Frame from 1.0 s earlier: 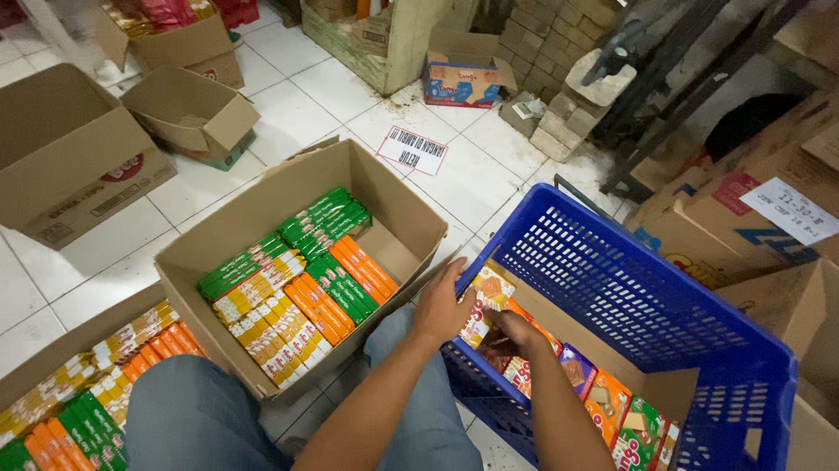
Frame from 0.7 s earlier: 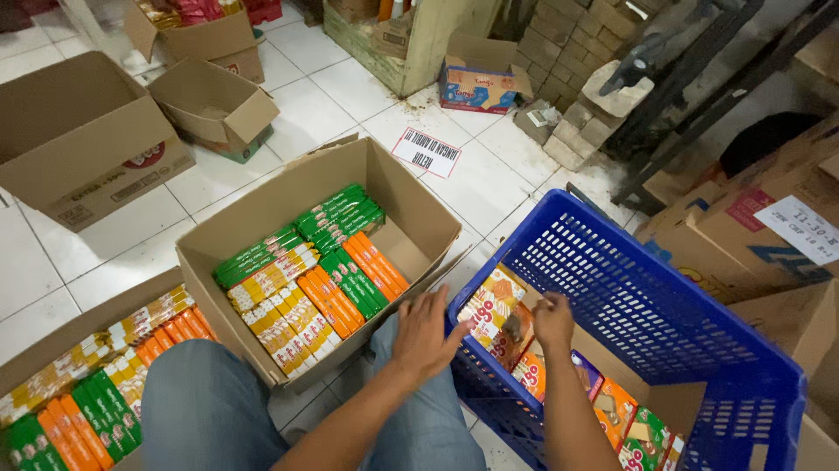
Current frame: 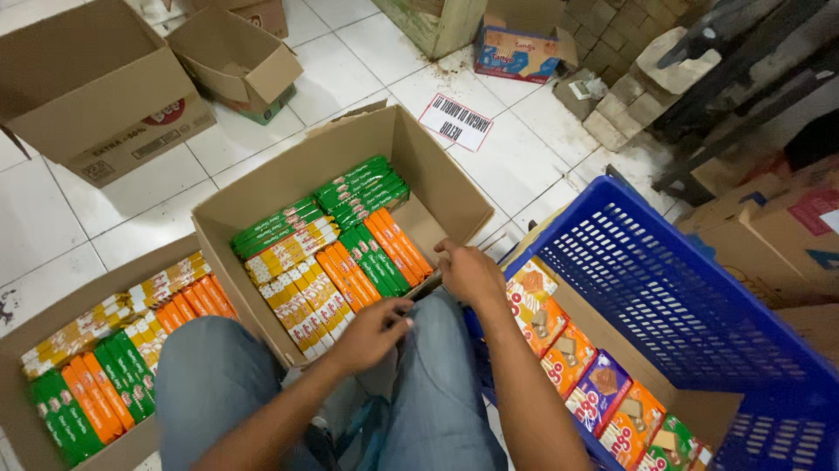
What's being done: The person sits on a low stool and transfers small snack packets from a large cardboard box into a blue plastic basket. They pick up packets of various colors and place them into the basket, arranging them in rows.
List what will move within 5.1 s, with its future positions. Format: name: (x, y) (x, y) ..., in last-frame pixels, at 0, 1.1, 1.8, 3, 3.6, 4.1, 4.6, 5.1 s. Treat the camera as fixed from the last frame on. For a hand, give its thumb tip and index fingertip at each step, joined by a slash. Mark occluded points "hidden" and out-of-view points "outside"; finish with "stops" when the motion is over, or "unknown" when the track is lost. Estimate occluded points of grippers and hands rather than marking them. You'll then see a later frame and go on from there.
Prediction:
stack of orange Tango wafer packets: (399, 246) (403, 244) (419, 208) (599, 331) (551, 344) (542, 338) stops
left hand: (408, 323)/(413, 304) (397, 250)/(419, 238) (430, 199)/(405, 193) (532, 334)/(541, 309) (521, 335)/(535, 316) (520, 333)/(535, 316) (521, 335)/(534, 313) (388, 357)/(404, 335)
right hand: (443, 261)/(438, 254) (444, 239)/(444, 234) (467, 237)/(481, 216) (607, 329)/(605, 333) (557, 354)/(562, 353) (535, 360)/(567, 342) (523, 370)/(550, 353) (442, 293)/(457, 266)

